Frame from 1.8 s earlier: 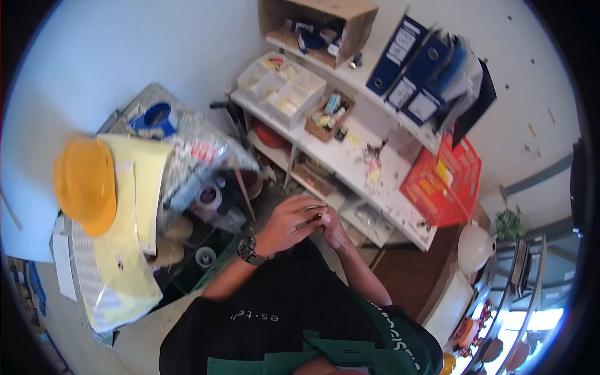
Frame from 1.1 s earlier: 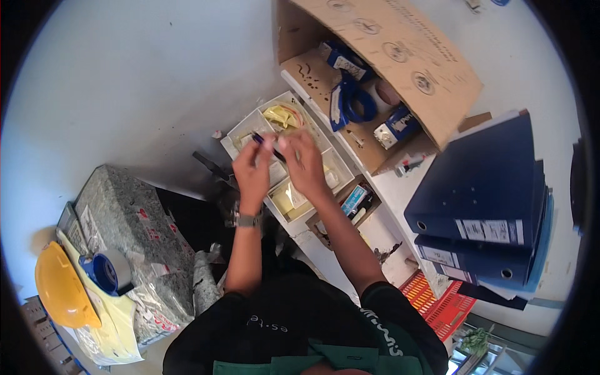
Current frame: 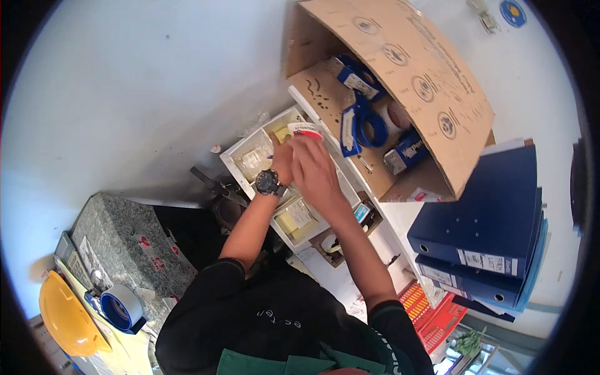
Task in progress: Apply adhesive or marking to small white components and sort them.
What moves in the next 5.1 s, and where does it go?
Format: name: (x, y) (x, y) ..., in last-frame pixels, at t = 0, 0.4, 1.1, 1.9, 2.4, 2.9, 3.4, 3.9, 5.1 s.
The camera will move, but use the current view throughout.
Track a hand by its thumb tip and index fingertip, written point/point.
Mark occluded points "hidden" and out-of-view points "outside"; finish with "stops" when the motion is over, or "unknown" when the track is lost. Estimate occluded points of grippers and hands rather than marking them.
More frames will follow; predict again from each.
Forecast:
blue ballpoint pen: (272, 157) hidden hidden hidden hidden (282, 176) (282, 175) (305, 157) (265, 326)
small white label packet: hidden hidden hidden hidden hidden hidden hidden (304, 142) (292, 311)
left hand: (309, 159)/(309, 143) (315, 161)/(315, 147) (325, 176)/(315, 152) (320, 166)/(315, 154) (321, 178)/(316, 165) (322, 180)/(317, 168) (322, 178)/(315, 169) (317, 170)/(311, 156) (295, 318)/(273, 333)
right hand: (297, 157)/(293, 140) (285, 135)/(283, 131) (291, 139)/(302, 145) (284, 146)/(286, 143) (284, 148)/(287, 144) (288, 139)/(292, 139) (302, 135)/(303, 134) (316, 141)/(311, 151) (308, 291)/(301, 292)

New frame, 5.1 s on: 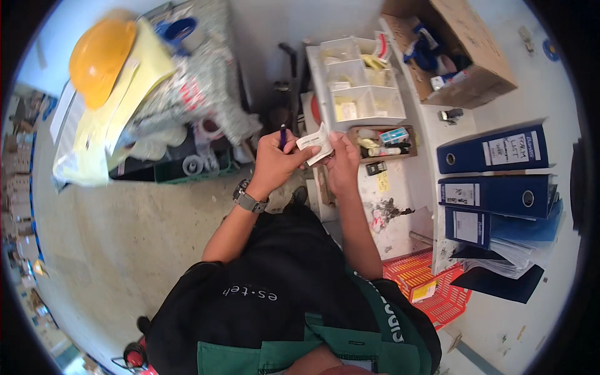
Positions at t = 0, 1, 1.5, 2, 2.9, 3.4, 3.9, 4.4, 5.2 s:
blue ballpoint pen: (283, 138) (194, 228) (254, 189) (251, 225) (247, 275) (274, 304) (266, 301) (283, 301) (339, 256)
small white label packet: (315, 144) (214, 230) (266, 213) (232, 217) (267, 297) (288, 326) (281, 323) (294, 322) (356, 261)
small ink refill bottle: hidden (365, 308) (365, 308) (365, 308) (365, 308) (364, 301) (369, 309) (365, 297) (366, 295)
left hand: (315, 150)/(285, 153) (196, 211)/(205, 215) (260, 180)/(274, 184) (221, 192)/(234, 201) (260, 272)/(256, 271) (287, 304)/(274, 301) (279, 301)/(266, 299) (296, 302)/(283, 300) (358, 248)/(344, 250)
right hand: (340, 133)/(331, 137) (223, 216)/(223, 212) (270, 206)/(268, 204) (233, 212)/(233, 207) (261, 283)/(265, 276) (359, 293)/(371, 299) (361, 299)/(370, 301) (364, 292)/(372, 295) (362, 259)/(364, 258)

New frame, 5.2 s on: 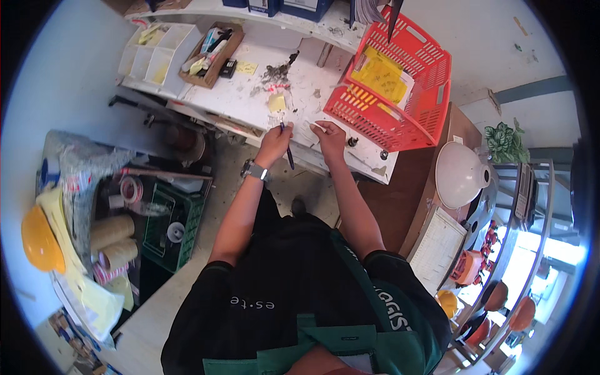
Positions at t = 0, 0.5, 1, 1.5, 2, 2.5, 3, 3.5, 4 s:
blue ballpoint pen: (287, 146) (301, 109) (300, 116) stops
small white label packet: (302, 132) (307, 125) (311, 118) stops
white marker barrel: hidden hidden hidden hidden hidden hidden (274, 156) (296, 152) (304, 140)
white marker cap section: hidden hidden hidden hidden hidden hidden hidden (320, 158) (329, 144)
left hand: (290, 123)/(288, 139) (310, 121)/(297, 106) (247, 155)/(239, 161) (270, 156)/(267, 159) (273, 155)/(273, 159) (274, 148)/(276, 151) (274, 151)/(272, 157) (273, 135)/(273, 150) (304, 147)/(309, 140)
right hand: (312, 126)/(314, 124) (305, 127)/(311, 121) (269, 153)/(272, 148) (286, 169)/(287, 173) (233, 184)/(243, 185) (269, 164)/(270, 159) (276, 161)/(276, 156) (320, 163)/(323, 153) (333, 141)/(329, 146)

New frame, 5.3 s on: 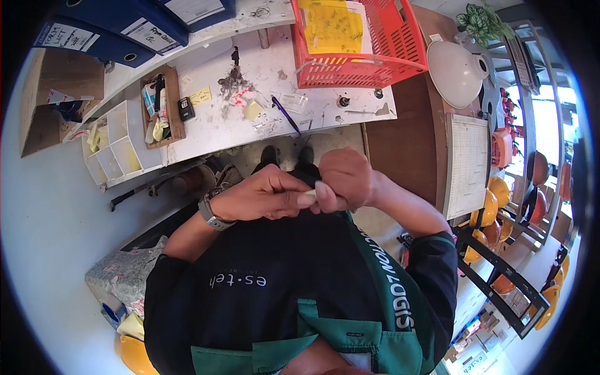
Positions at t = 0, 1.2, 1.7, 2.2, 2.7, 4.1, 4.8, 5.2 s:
small ink refill bottle: (343, 101) (343, 101) (343, 101) (343, 101) (343, 101) (343, 101) (349, 107) (354, 108)
white marker barrel: (307, 195) (325, 152) (305, 250) (310, 111) (321, 158) (292, 115) (307, 120) (314, 116)
white marker cap section: (322, 192) hidden hidden hidden hidden (351, 117) hidden hidden
left hand: (309, 201)/(313, 212) (335, 161)/(332, 163) (315, 269)/(301, 280) (305, 125)/(303, 106) (329, 166)/(327, 154) (285, 110)/(295, 120) (307, 124)/(310, 128) (319, 125)/(319, 118)
right hand: (316, 182)/(331, 184) (332, 132)/(347, 149) (314, 293)/(344, 265) (320, 84)/(324, 105) (333, 133)/(341, 151) (338, 115)/(348, 118) (344, 111)/(352, 99) (353, 120)/(351, 92)

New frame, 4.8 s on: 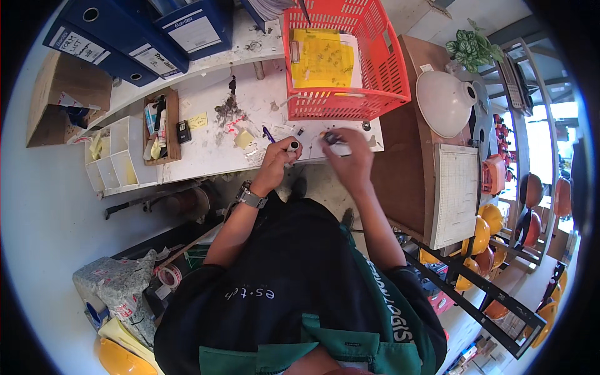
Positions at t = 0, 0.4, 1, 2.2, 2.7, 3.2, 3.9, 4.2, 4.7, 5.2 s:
small ink refill bottle: (332, 139) (333, 140) (338, 148) (332, 155) (328, 155) (330, 160) (338, 175) (338, 177) (343, 179) (344, 180)
white marker barrel: (292, 150) (297, 146) (301, 147) (319, 155) (319, 153) (315, 156) (317, 168) (321, 170) (324, 173) (327, 175)
left hand: (291, 154)/(294, 158) (301, 155)/(302, 149) (305, 156)/(304, 150) (321, 162)/(323, 154) (322, 161)/(325, 150) (318, 162)/(323, 151) (321, 176)/(325, 165) (324, 178)/(326, 166) (329, 180)/(332, 170) (329, 182)/(335, 170)
right hand: (327, 143)/(335, 131) (331, 151)/(330, 124) (326, 159)/(329, 136) (338, 164)/(330, 146) (333, 163)/(327, 144) (334, 167)/(330, 150) (341, 183)/(339, 165) (341, 186)/(341, 171) (346, 188)/(345, 170) (348, 188)/(347, 171)

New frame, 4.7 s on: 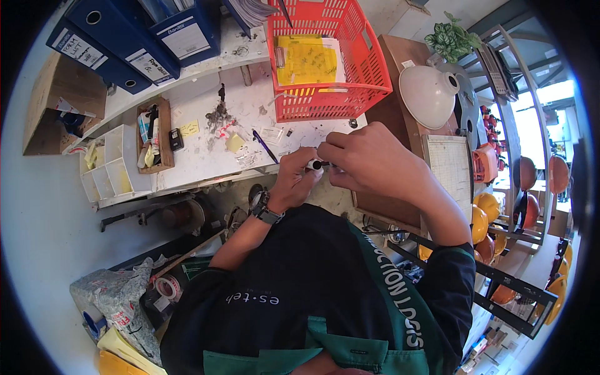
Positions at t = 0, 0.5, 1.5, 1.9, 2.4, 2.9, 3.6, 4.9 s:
small ink refill bottle: (331, 165) (333, 166) (334, 168) (334, 170) (333, 170) (337, 168) (338, 162) (317, 134)
white marker barrel: (314, 165) (316, 167) (316, 168) (317, 169) (316, 168) (318, 168) (315, 164) (271, 151)
left hand: (319, 171)/(321, 161) (320, 174)/(324, 162) (319, 175)/(325, 163) (321, 176)/(322, 166) (319, 175)/(319, 166) (322, 174)/(324, 164) (318, 171)/(320, 160) (275, 154)/(278, 159)
right hand: (335, 173)/(333, 156) (337, 174)/(334, 157) (338, 176)/(335, 160) (338, 177)/(333, 161) (339, 178)/(327, 159) (340, 176)/(332, 158) (335, 168)/(333, 157) (300, 150)/(305, 142)

